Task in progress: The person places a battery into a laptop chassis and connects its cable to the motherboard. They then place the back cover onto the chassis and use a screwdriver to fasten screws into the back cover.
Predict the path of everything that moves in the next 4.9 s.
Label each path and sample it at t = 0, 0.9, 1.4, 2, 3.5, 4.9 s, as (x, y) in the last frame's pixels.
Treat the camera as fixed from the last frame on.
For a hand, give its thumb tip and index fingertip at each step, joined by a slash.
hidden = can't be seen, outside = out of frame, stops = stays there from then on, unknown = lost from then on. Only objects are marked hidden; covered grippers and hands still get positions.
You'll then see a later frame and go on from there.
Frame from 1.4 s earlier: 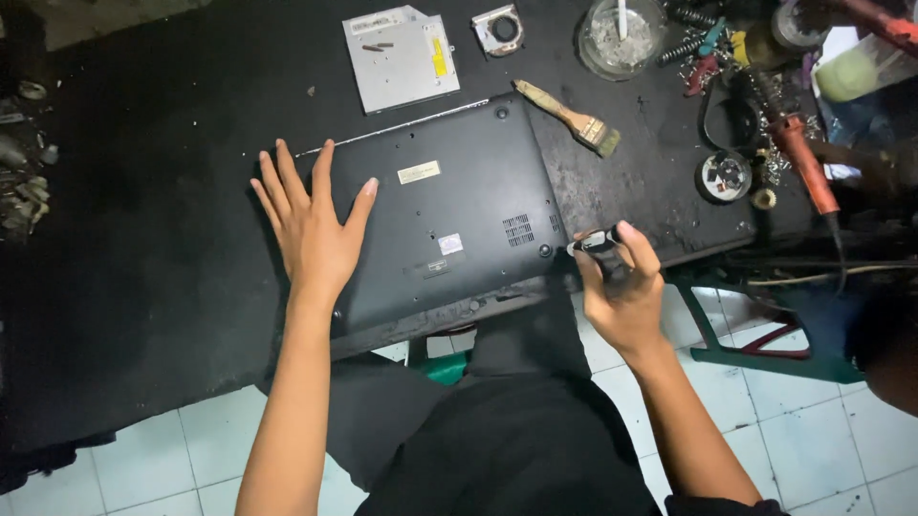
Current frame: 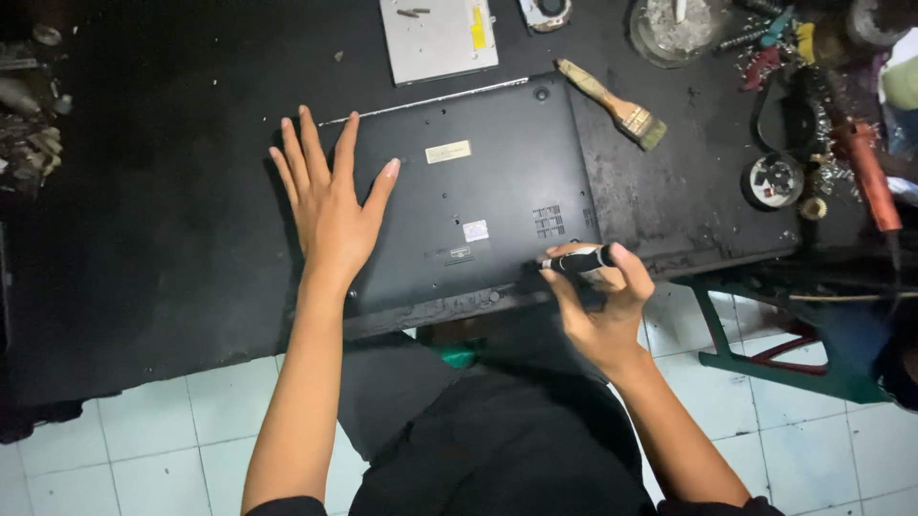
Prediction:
black and silver screwdriver: (577, 259) (554, 261) (551, 267) (551, 264) (439, 289) (441, 301)
left hand: (395, 165)/(354, 114) (388, 163)/(350, 114) (388, 163)/(350, 113) (389, 163)/(351, 113) (388, 164)/(348, 115) (362, 178)/(344, 131)
right hand: (548, 267)/(618, 240) (539, 272)/(570, 264) (541, 273)/(573, 268) (541, 268)/(565, 264) (442, 295)/(446, 290) (426, 301)/(456, 303)

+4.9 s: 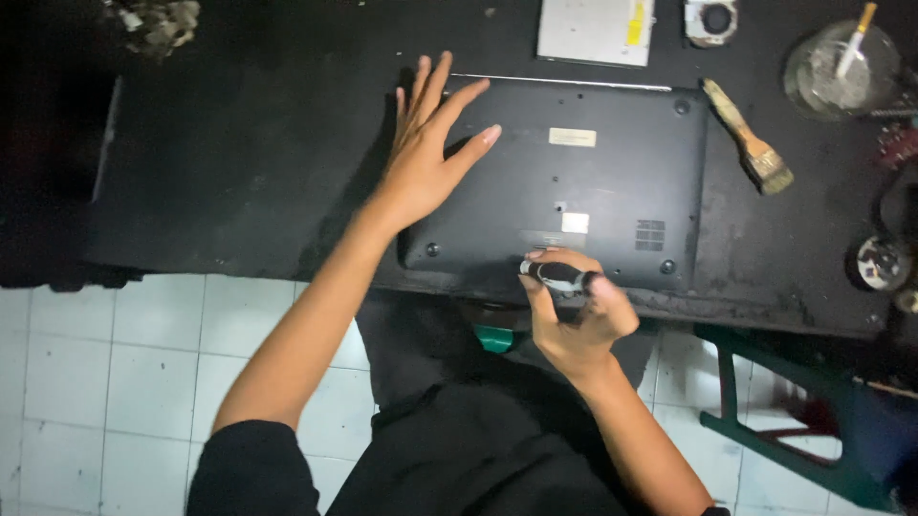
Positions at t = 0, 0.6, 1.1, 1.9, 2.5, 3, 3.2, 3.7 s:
black and silver screwdriver: (556, 275) (415, 253) (403, 252) (412, 252) (403, 253) (408, 119) (414, 130) (404, 150)
left hand: (492, 136)/(488, 85) (417, 237)/(443, 118) (418, 238)/(442, 103) (421, 242)/(442, 101) (418, 240)/(441, 99) (423, 245)/(422, 115) (425, 244)/(420, 114) (426, 240)/(435, 108)
right hand: (530, 272)/(586, 280) (416, 262)/(416, 251) (415, 253)/(390, 256) (411, 259)/(406, 248) (417, 264)/(401, 251) (406, 155)/(420, 62) (414, 160)/(416, 89) (406, 169)/(386, 135)

